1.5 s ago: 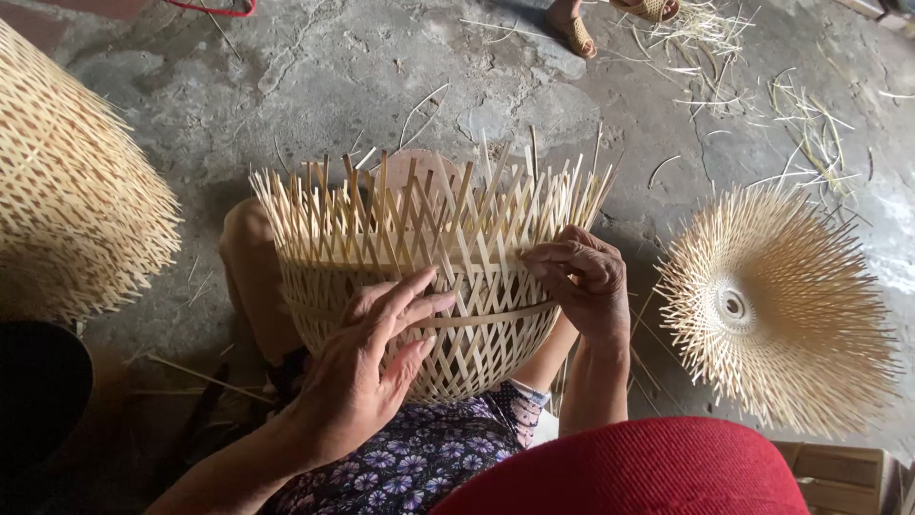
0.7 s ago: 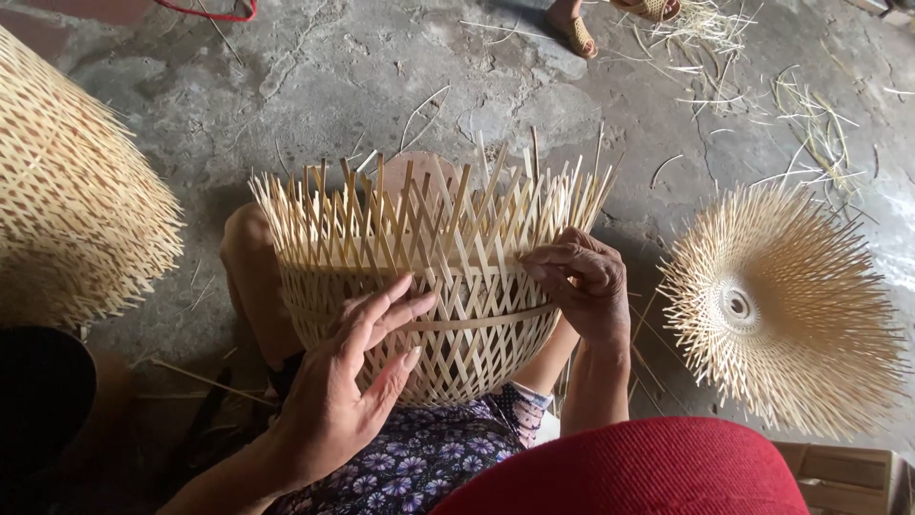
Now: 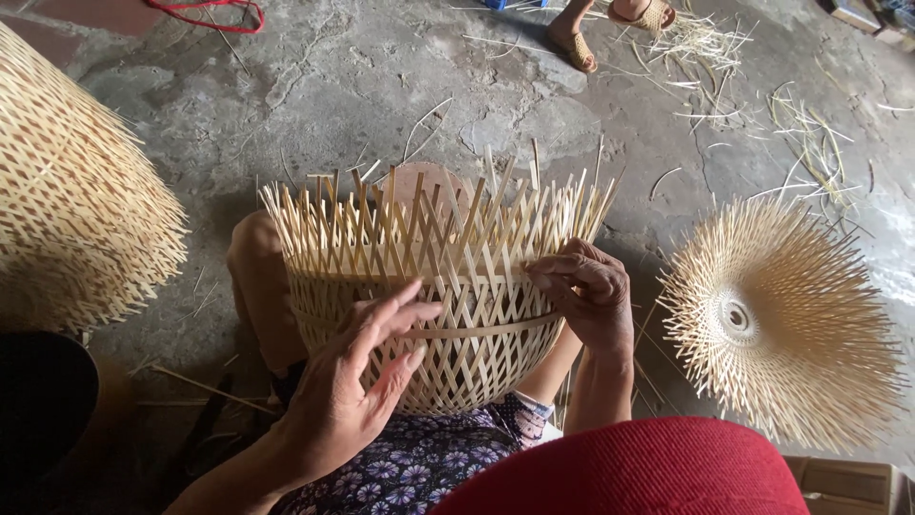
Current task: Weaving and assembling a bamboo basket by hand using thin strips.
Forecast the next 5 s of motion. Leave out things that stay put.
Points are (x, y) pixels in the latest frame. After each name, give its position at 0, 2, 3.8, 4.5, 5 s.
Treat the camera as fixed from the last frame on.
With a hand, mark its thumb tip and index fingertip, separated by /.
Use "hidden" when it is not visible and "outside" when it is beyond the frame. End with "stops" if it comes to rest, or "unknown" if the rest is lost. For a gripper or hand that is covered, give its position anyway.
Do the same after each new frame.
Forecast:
partly woven bamboo basket: (432, 293) (426, 309) (445, 302) (449, 313) (445, 314)
long thin bamboo strip: (489, 279) (551, 298) (619, 284) (578, 299) (536, 294)
right hand: (528, 279)/(533, 267) (602, 281)/(596, 269) (614, 301)/(628, 270) (536, 296)/(551, 288) (525, 290)/(557, 294)

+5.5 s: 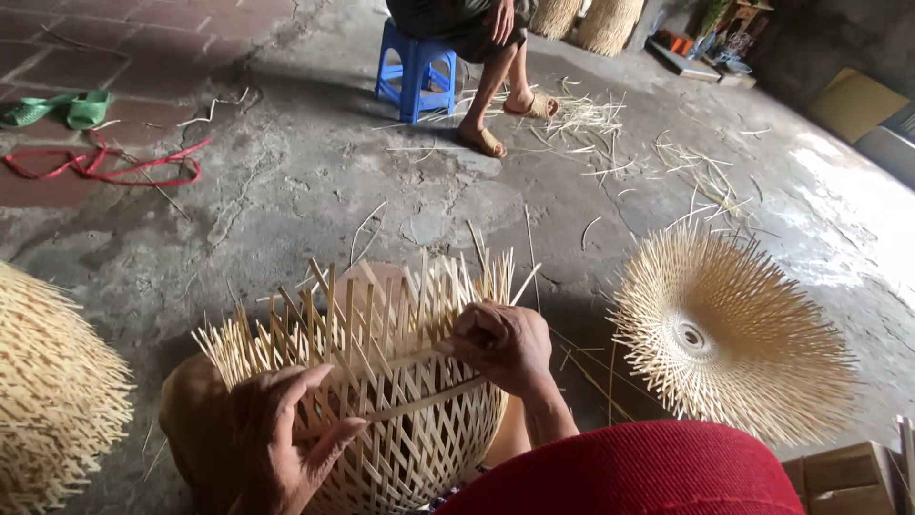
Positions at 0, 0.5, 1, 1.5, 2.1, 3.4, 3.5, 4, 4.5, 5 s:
partly woven bamboo basket: (372, 386) (381, 394) (359, 339) (365, 362) (370, 361) (367, 362) (365, 365) (359, 362) stops
long thin bamboo strip: (443, 348) (441, 348) (420, 333) (398, 318) (438, 331) (568, 336) (559, 319) (556, 339) (561, 336) (559, 350)
left hand: (361, 418)/(319, 365) (366, 415)/(327, 375) (345, 405)/(318, 377) (345, 386)/(300, 354) (388, 374)/(382, 335) (400, 372)/(385, 346) (402, 371)/(388, 347) (403, 367)/(387, 348) (400, 366)/(382, 351) (399, 365)/(382, 354)
right hand: (438, 347)/(467, 339) (444, 344)/(469, 338) (417, 290)/(434, 292) (439, 316)/(458, 313) (446, 323)/(466, 320) (424, 328)/(430, 316) (428, 333)/(439, 325) (428, 313)/(433, 301) (410, 334)/(417, 316) (381, 351)/(387, 326)

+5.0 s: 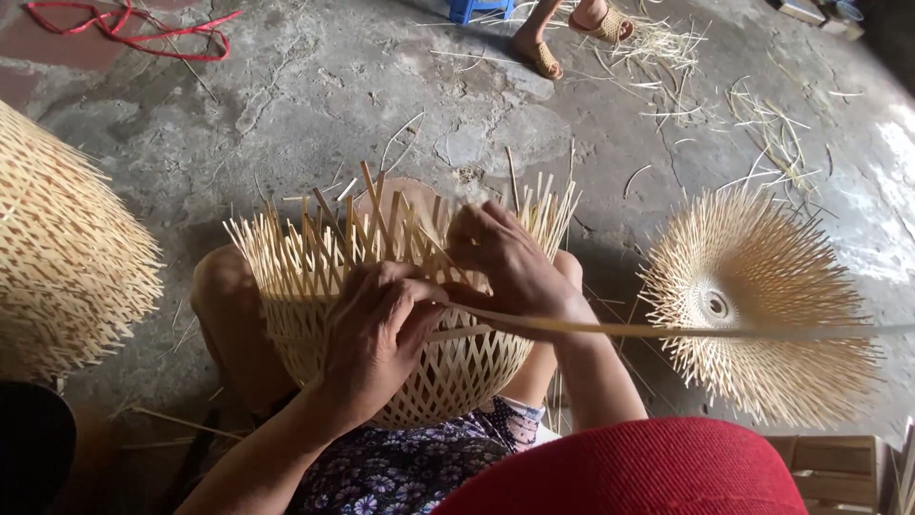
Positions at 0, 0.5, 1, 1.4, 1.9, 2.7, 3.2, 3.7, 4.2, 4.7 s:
long thin bamboo strip: (622, 330) (600, 299) (570, 263) (563, 273) (587, 266) (526, 278) (531, 271) (570, 265) (614, 291) (574, 279)
left hand: (445, 311)/(432, 298) (435, 300)/(429, 284) (441, 299)/(427, 287) (451, 291)/(431, 281) (462, 268)/(444, 269) (444, 328)/(443, 303) (433, 330)/(448, 291) (437, 330)/(443, 295) (454, 342)/(449, 297) (459, 343)/(441, 284)
right hand: (433, 295)/(442, 270) (455, 325)/(455, 312) (504, 282)/(515, 279) (495, 285)/(506, 281) (490, 290)/(499, 283) (479, 306)/(485, 288) (450, 364)/(454, 359) (525, 304)/(533, 298) (528, 287)/(526, 288) (504, 288)/(506, 280)

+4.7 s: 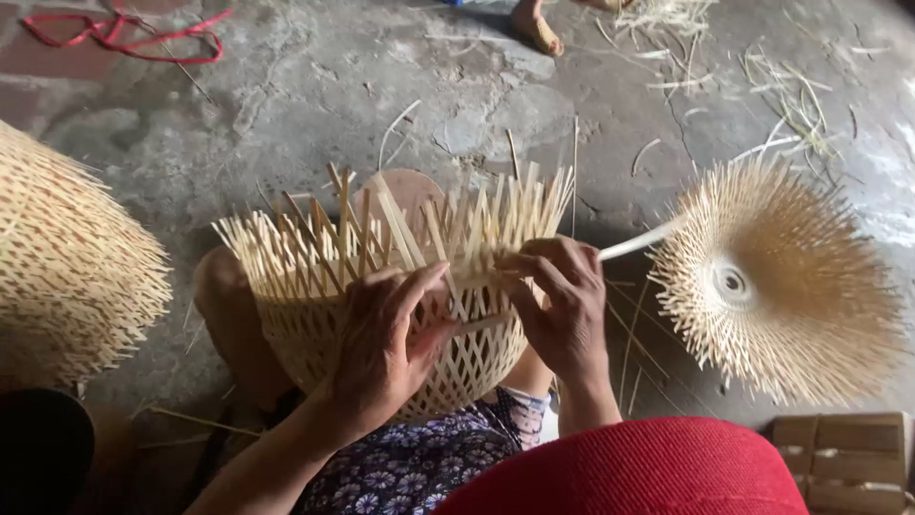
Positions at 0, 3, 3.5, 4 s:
partly woven bamboo basket: (403, 298) (509, 288) (506, 293) (455, 264)
long thin bamboo strip: (572, 259) (594, 292) (594, 295) (601, 287)
right hand: (503, 271)/(504, 263) (499, 320)/(510, 313) (499, 327)/(508, 321) (504, 320)/(515, 311)

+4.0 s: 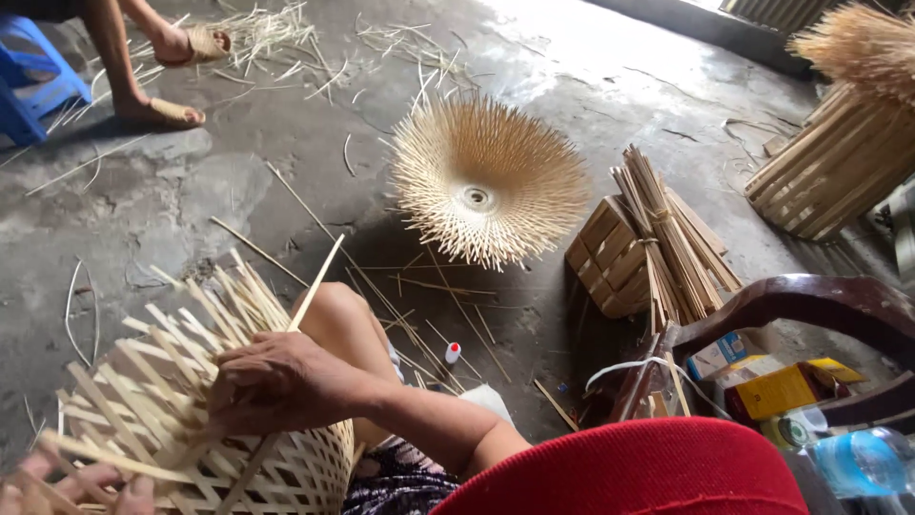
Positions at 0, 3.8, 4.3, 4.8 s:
partly woven bamboo basket: (200, 408) (201, 429) (223, 414) (171, 463)
long thin bamboo strip: (293, 329) (293, 348) (306, 342) (331, 301)
right hand: (224, 442)/(235, 421) (229, 457)/(236, 439) (241, 448)/(251, 431) (286, 382)/(288, 363)

